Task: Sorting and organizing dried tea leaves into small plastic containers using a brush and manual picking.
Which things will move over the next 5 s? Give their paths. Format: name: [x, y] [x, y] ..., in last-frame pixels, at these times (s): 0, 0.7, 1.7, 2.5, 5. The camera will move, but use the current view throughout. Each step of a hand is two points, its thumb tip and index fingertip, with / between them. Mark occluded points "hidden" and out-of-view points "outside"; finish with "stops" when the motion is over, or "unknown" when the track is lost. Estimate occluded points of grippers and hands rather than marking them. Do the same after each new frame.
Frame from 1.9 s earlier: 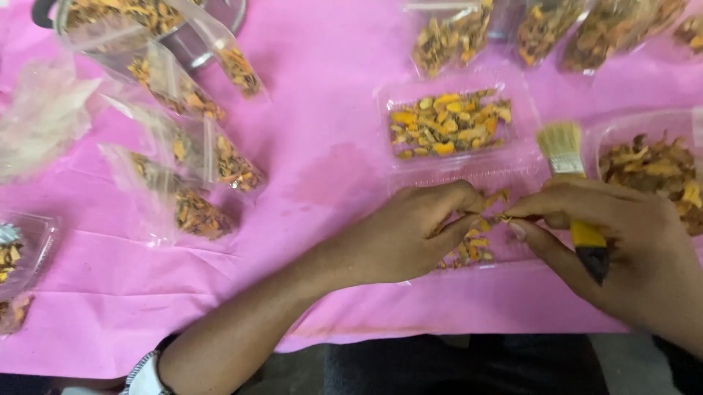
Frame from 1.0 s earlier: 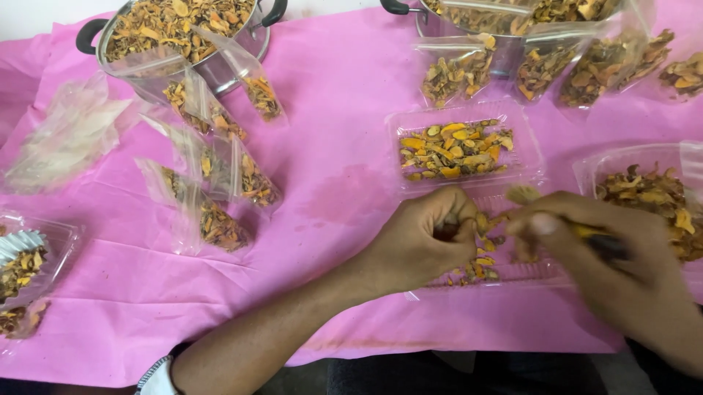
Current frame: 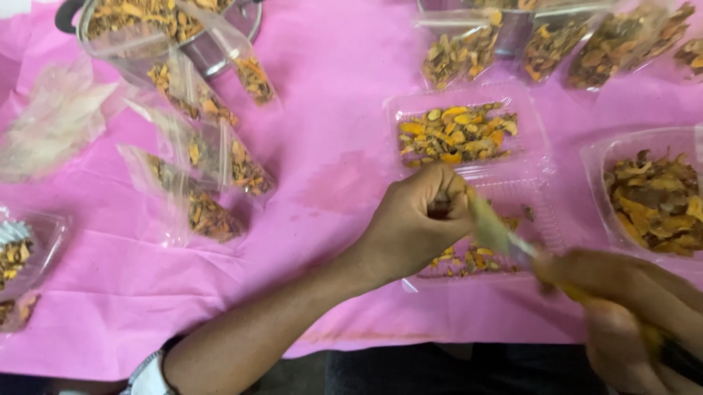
yellow-handled paintbrush: [546, 272] [533, 207] [541, 278] outside [586, 312]
small dried orange-brown slice: [469, 194] [488, 212] [471, 204] hidden hidden
left hand: [461, 217]/[447, 215] [476, 224]/[475, 225] [468, 237]/[452, 231] [446, 244]/[458, 252] [479, 231]/[486, 241]
right hand: [600, 295]/[536, 277] [498, 225]/[492, 208] [553, 300]/[528, 277] [695, 178]/[702, 167] [579, 373]/[566, 379]

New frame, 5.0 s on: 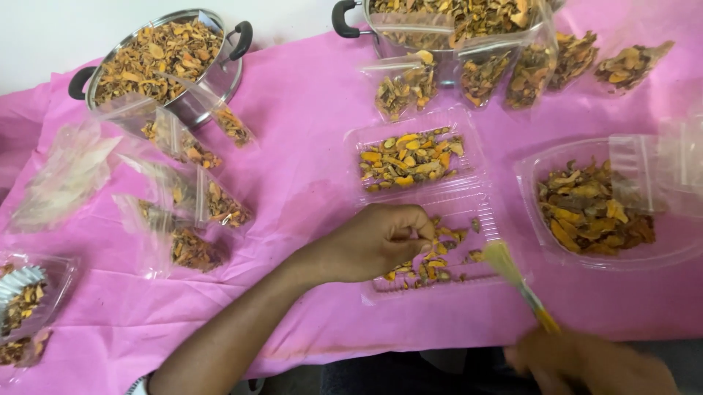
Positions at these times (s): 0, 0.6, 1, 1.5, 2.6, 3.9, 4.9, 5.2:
yellow-handled paintbrush: [540, 312] [480, 232] [478, 234] [467, 231] [476, 279] [491, 221] [489, 227] [677, 117]
small dried orange-brown slice: [433, 239] [425, 243] [428, 238] [420, 238] [403, 220] [412, 227] [435, 242] hidden
left hand: [423, 243]/[430, 251] [420, 235]/[421, 246] [422, 244]/[426, 245] [415, 242]/[412, 250] [401, 227]/[391, 233] [403, 240]/[396, 252] [417, 249]/[425, 250] [380, 224]/[386, 235]
right hand: [538, 370]/[527, 378] [430, 259]/[429, 239] [437, 251]/[434, 252] [428, 248]/[428, 259] [511, 299]/[485, 288] [492, 236]/[481, 223] [472, 246]/[467, 238] [650, 149]/[652, 145]

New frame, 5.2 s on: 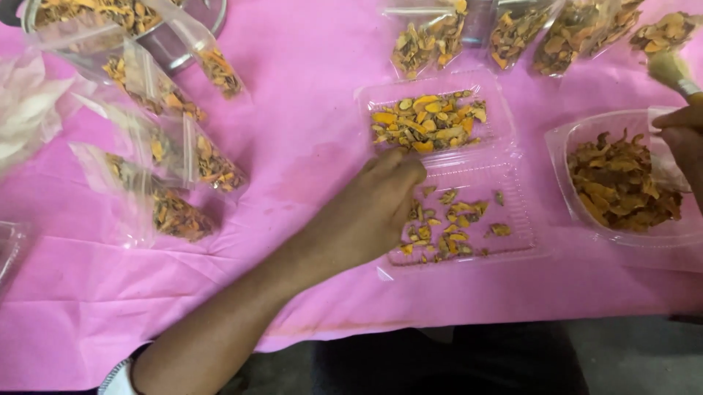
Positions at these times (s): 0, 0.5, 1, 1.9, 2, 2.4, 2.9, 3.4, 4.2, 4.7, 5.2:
yellow-handled paintbrush: [694, 97] [549, 187] [505, 178] [518, 185] [515, 186] [527, 191] [523, 251] [528, 251] [498, 191] [566, 219] [543, 260]
small dried orange-brown slice: hidden hidden hidden [464, 212] [463, 213] [460, 208] [447, 192] [447, 194] [457, 202] stops
left hand: [403, 192]/[410, 204] [429, 218]/[416, 228] [423, 220]/[414, 232] [456, 214]/[462, 229] [456, 214]/[476, 218] [452, 210]/[469, 210] [442, 191]/[458, 185] [433, 199]/[463, 192] [461, 212]/[458, 217] [454, 201]/[448, 220] [448, 201]/[446, 216]
right hand: [662, 128]/[663, 124] [536, 238]/[500, 221] [477, 230]/[460, 213] [472, 234]/[469, 209] [471, 234]/[466, 207] [504, 226]/[480, 190] [568, 270]/[525, 264] [586, 287]/[528, 254] [469, 208]/[466, 199] [587, 259]/[583, 235] [540, 259]/[523, 272]

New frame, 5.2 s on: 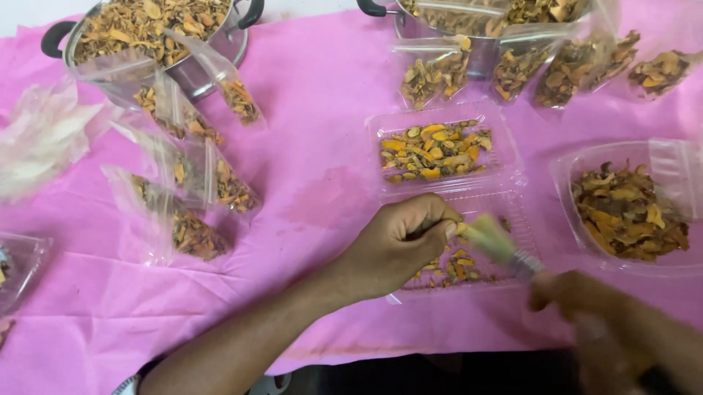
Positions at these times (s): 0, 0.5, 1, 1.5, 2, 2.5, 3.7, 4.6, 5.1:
yellow-handled paintbrush: [549, 285] [573, 205] [653, 184] [450, 230] [503, 207] [496, 211] [534, 237] [489, 218] [498, 214]
small dried orange-brown slice: hidden hidden hidden hidden [457, 220] [451, 228] [438, 204] [455, 227] [451, 227]
left hand: [453, 225]/[451, 241] [422, 220]/[448, 215] [416, 240]/[412, 249] [421, 243]/[419, 250] [448, 224]/[450, 240] [449, 232]/[453, 237] [428, 229]/[419, 229] [451, 229]/[447, 246] [447, 230]/[442, 241]
right hand: [546, 284]/[530, 297] [554, 224]/[566, 231] [606, 208]/[594, 204] [494, 262]/[448, 283] [487, 248]/[465, 227] [480, 260]/[455, 228] [557, 243]/[513, 222] [477, 245]/[457, 226] [458, 237]/[458, 213]

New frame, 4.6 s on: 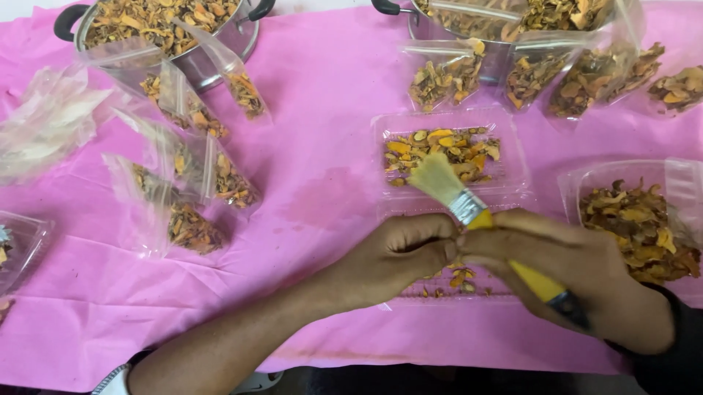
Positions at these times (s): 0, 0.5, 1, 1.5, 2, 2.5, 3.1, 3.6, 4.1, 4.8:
yellow-handled paintbrush: [494, 237] [504, 233] [585, 241] [553, 301] [579, 243] [685, 197] [465, 210] [463, 223] [487, 199] [490, 202]
small dried orange-brown slice: [458, 244] [455, 243] [454, 231] [447, 226] [457, 242] hidden hidden hidden hidden hidden
left hand: [454, 245]/[449, 262] [450, 246]/[444, 257] [439, 241]/[431, 250] [439, 235]/[436, 245] [449, 248]/[460, 247] [435, 246]/[429, 258] [410, 244]/[423, 244] [408, 229]/[421, 227] [401, 231]/[416, 225] [422, 229]/[422, 236]
right hand: [480, 263]/[461, 243] [461, 253]/[462, 228] [596, 253]/[562, 265] [583, 328]/[532, 299] [522, 261]/[513, 242] [627, 221]/[617, 213] [470, 254]/[452, 253] [474, 260]/[447, 262] [516, 254]/[465, 241] [481, 248]/[473, 247]

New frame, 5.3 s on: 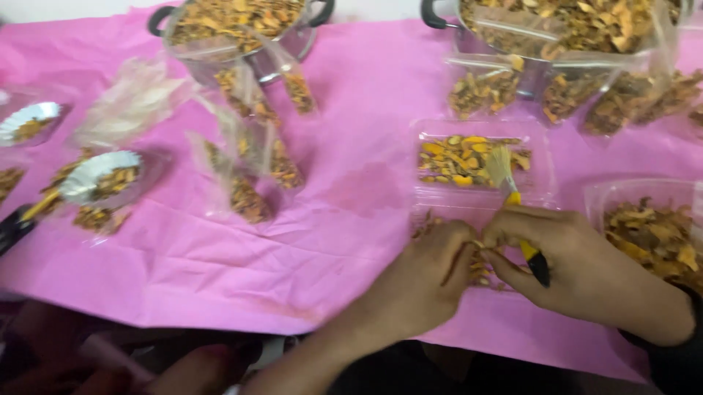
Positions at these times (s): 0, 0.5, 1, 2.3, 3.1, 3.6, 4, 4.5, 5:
yellow-handled paintbrush: [520, 217] [538, 322] [546, 331] [566, 316] [702, 243] [595, 234] [519, 232] [460, 239] [541, 255]
small dried orange-brown slice: [478, 244] [469, 253] [471, 264] [455, 276] hidden hidden hidden hidden hidden
left hand: [471, 252]/[475, 257] [468, 259]/[465, 269] [464, 266]/[458, 282] [447, 288]/[441, 300] [448, 274]/[452, 260] [424, 253]/[416, 223] [413, 269]/[413, 226] [426, 273]/[427, 243] [461, 263]/[469, 266]
right hand: [489, 263]/[494, 261] [561, 337]/[541, 315] [531, 339]/[518, 332] [585, 333]/[567, 319] [636, 263]/[629, 254] [591, 282]/[533, 233] [477, 278]/[462, 260] [427, 279]/[431, 284] [493, 275]/[491, 262]

